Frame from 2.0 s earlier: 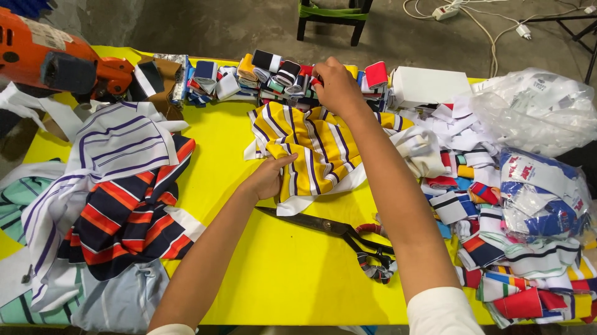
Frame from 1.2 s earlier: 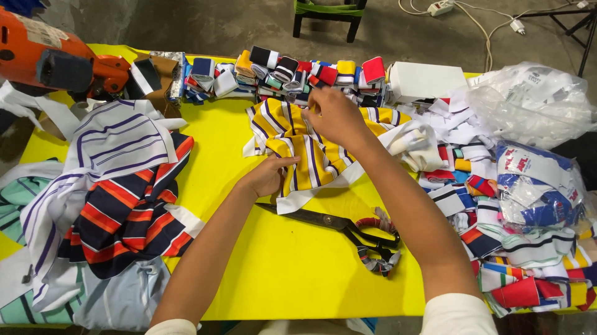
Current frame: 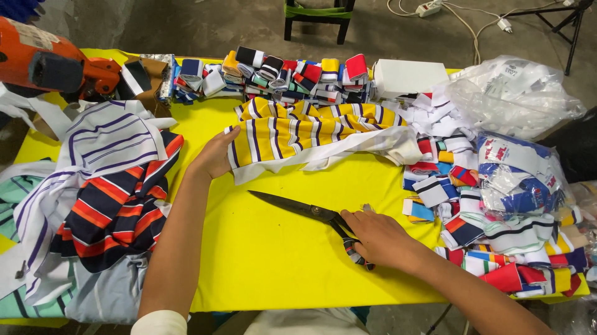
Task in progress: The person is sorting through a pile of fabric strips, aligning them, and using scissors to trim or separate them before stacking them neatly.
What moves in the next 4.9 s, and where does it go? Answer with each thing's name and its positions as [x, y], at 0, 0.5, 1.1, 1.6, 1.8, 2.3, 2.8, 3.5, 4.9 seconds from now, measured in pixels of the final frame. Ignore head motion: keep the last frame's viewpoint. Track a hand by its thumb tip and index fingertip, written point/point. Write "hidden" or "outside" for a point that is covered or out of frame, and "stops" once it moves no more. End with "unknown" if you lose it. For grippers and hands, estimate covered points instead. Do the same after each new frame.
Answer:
yellow striped fabric with white edging: [315, 136] [252, 116] [233, 138] [266, 134] [260, 131] [260, 134] [279, 123] [294, 121] [286, 124]
large black tailor scissors: [329, 217] [336, 223] [366, 190] [356, 216] [340, 227] [390, 199] [375, 220] [327, 221] [299, 182]
left hand: [242, 156]/[241, 130] [98, 95]/[122, 74] [119, 130]/[142, 117] [188, 114]/[202, 113] [173, 99]/[190, 91] [176, 103]/[191, 96] [240, 66]/[254, 65] [302, 96]/[271, 48] [260, 99]/[245, 83]
right hand: [353, 243]/[341, 216] [371, 253]/[352, 226] [388, 207]/[383, 220] [381, 240]/[381, 245] [366, 237]/[369, 249] [407, 211]/[403, 225] [394, 254]/[368, 242] [353, 269]/[318, 238] [303, 222]/[288, 191]

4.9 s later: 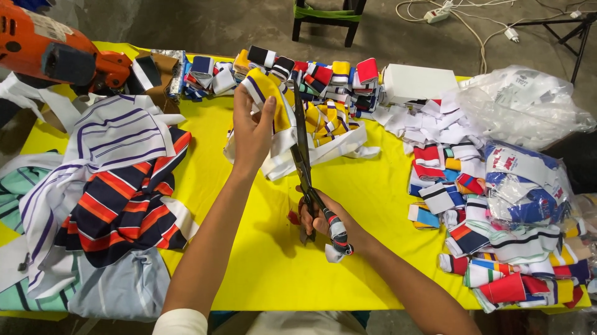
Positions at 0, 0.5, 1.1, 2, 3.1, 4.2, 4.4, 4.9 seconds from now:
large black tailor scissors: [308, 184] [302, 190] [299, 197] [299, 197] [304, 191] [298, 192] stops
left hand: [273, 99]/[258, 82] [257, 96]/[262, 96] [246, 96]/[252, 98] [261, 91]/[244, 84] [260, 99]/[266, 98] [244, 99]/[255, 97] [244, 101]/[254, 100] [238, 98]/[249, 96]
right hand: [312, 224]/[296, 192] [299, 229]/[293, 199] [299, 228]/[291, 223] [297, 246]/[297, 227] [303, 242]/[299, 201] [296, 244]/[295, 208] [294, 244]/[294, 210] [296, 236]/[294, 208]

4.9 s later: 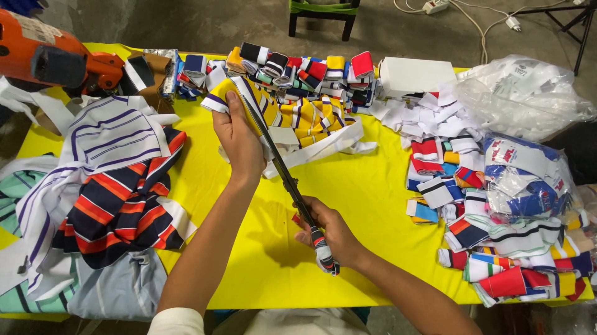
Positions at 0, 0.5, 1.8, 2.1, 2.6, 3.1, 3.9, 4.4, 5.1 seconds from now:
yellow striped fabric with white edging: [289, 121] [290, 121] [275, 117] [276, 119] [279, 122] [325, 131] [316, 130] [318, 125] [316, 141]
large black tailor scissors: [293, 189] [293, 190] [316, 217] stops
left hand: [228, 95]/[240, 93] [227, 96]/[238, 93] [215, 77]/[211, 74] [238, 85]/[215, 83] [242, 81]/[215, 78] [261, 98]/[246, 91] [273, 115]/[269, 116] [261, 108]/[267, 108] [248, 131]/[248, 135]
right hand: [292, 233]/[290, 205] [294, 231]/[292, 208] [332, 258]/[334, 211] [343, 249]/[336, 213] [336, 149]/[327, 138] [402, 131]/[400, 111] [372, 146]/[363, 128] [388, 109]/[382, 98] [334, 164]/[345, 136]

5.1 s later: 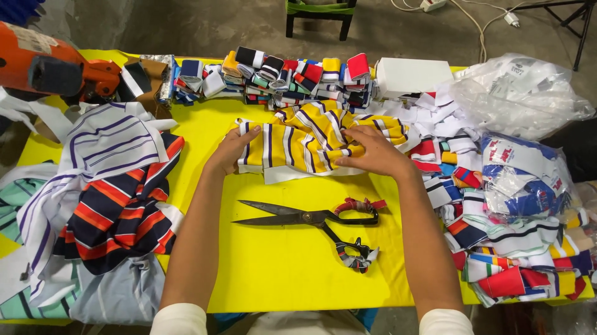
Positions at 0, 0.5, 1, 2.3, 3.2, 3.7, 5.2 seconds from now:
yellow striped fabric with white edging: [315, 140] [314, 139] [317, 138] [316, 133] [323, 137] [327, 135] [327, 125]
large black tailor scissors: [315, 218] [315, 218] [315, 218] [315, 218] [329, 214] [332, 224] [315, 217]
left hand: [248, 130]/[248, 134] [259, 134]/[263, 133] [268, 133]/[262, 130] [276, 120]/[265, 112] [268, 125]/[263, 131] [267, 117]/[263, 122] [278, 84]/[270, 79]
right hand: [333, 163]/[345, 134] [367, 133]/[363, 124] [346, 148]/[359, 125] [354, 143]/[354, 128] [357, 235]/[348, 214] [364, 255]/[355, 247] [330, 232]/[316, 249]

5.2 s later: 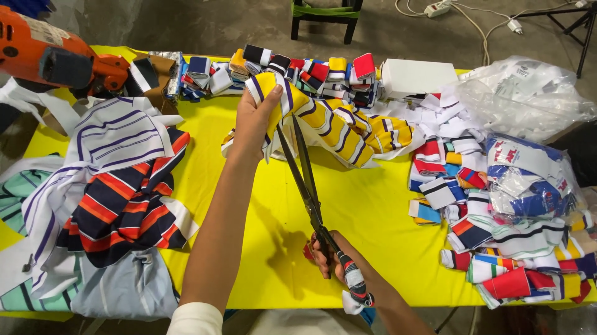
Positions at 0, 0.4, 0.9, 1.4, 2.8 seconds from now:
yellow striped fabric with white edging: [328, 126] [328, 126] [325, 119] [316, 118] [325, 128]
large black tailor scissors: [316, 218] [318, 205] [312, 181] [306, 165] [306, 178]
left hand: [280, 85]/[272, 80] [297, 91]/[274, 82] [280, 80]/[261, 69] [270, 90]/[246, 63] [286, 92]/[253, 81]
right hand: [331, 233]/[317, 250] [337, 238]/[313, 232] [324, 196]/[318, 203] [304, 192]/[297, 192] [313, 210]/[302, 207]

